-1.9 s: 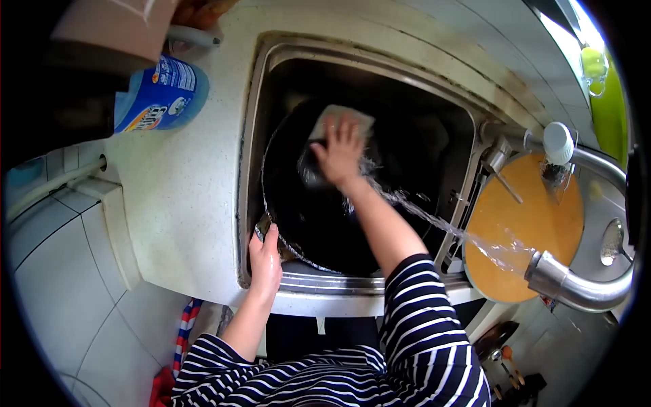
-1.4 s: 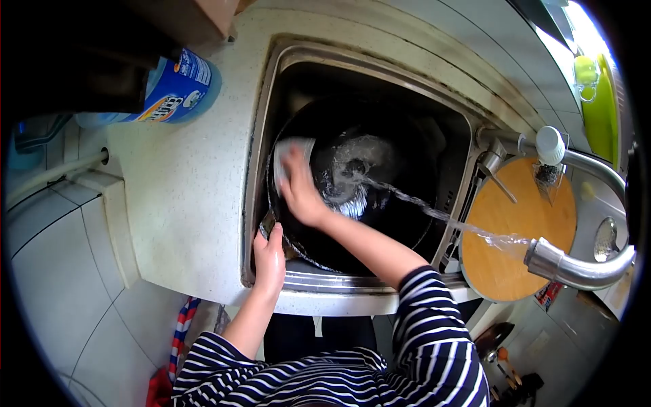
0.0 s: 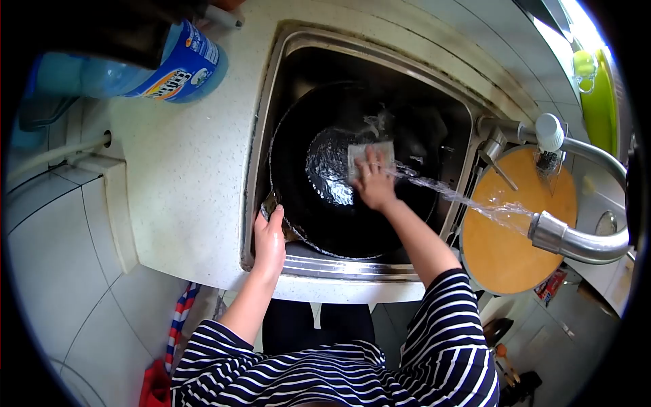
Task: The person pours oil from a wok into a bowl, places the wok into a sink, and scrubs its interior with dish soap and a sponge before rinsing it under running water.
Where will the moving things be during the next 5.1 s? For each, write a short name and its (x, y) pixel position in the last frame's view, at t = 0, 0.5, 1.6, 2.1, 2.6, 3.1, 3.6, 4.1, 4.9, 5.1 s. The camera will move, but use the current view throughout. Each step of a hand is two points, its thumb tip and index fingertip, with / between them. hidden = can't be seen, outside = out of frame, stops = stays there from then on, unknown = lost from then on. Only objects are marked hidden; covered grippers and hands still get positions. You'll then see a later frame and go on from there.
grey-white sponge cloth: (370, 161) (295, 178) (371, 183) (361, 163) (365, 132) (422, 162) (416, 199) (362, 163) (318, 157) (362, 109)
right hand: (354, 182)/(357, 158) (282, 200)/(288, 174) (361, 208)/(363, 189) (354, 186)/(353, 167) (342, 145)/(352, 126) (410, 185)/(411, 170) (411, 218)/(409, 204) (350, 191)/(348, 171) (305, 177)/(308, 154) (345, 128)/(347, 108)

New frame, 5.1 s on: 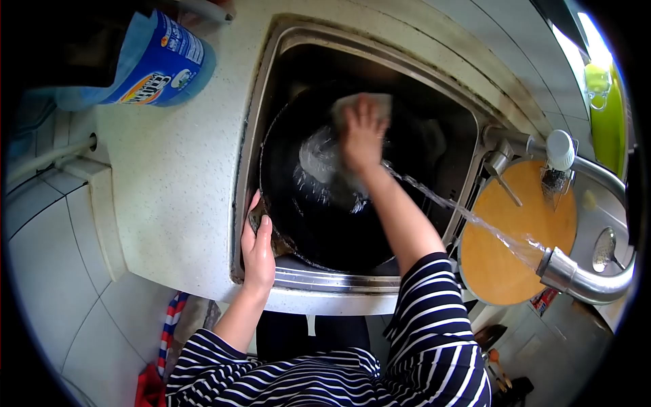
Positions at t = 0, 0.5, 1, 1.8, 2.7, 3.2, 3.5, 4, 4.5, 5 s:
grey-white sponge cloth: (362, 112) (352, 154) (404, 172) (347, 149) (311, 125) (355, 104) (374, 183) (383, 240) (323, 210) (365, 207)
left hand: (265, 216)/(262, 194) (285, 279)/(255, 238) (406, 166)/(407, 159) (269, 258)/(266, 241) (272, 235)/(266, 236) (273, 227)/(274, 208) stops
right hand: (343, 131)/(346, 111) (347, 177)/(345, 162) (399, 181)/(402, 172) (325, 168)/(335, 144) (288, 142)/(301, 112) (333, 131)/(337, 101) (362, 207)/(360, 188) (373, 262)/(370, 242) (317, 234)/(310, 210) (364, 232)/(350, 210)

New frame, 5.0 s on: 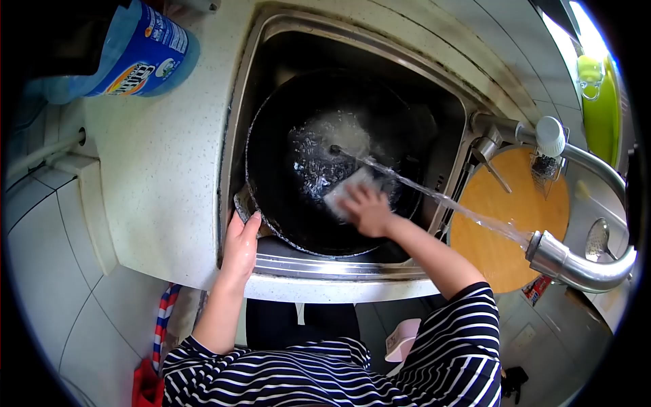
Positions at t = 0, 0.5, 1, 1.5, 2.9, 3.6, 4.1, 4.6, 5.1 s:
grey-white sponge cloth: (352, 193) (351, 179) (344, 114) (349, 88) (357, 116) (277, 120) (264, 153) (268, 141) (328, 91)
left hand: (258, 212)/(259, 192) (258, 212)/(259, 192) (257, 213)/(256, 193) (257, 213)/(257, 194) (258, 214)/(259, 194) (258, 213)/(257, 192) (245, 207)/(254, 195) (235, 203)/(252, 189) (238, 204)/(252, 193)
right hand: (351, 219)/(337, 197) (348, 203)/(336, 181) (320, 131)/(329, 102) (322, 98)/(339, 72) (336, 150)/(338, 129) (254, 141)/(273, 107) (250, 176)/(261, 142) (250, 158)/(265, 127) (301, 105)/(314, 78)

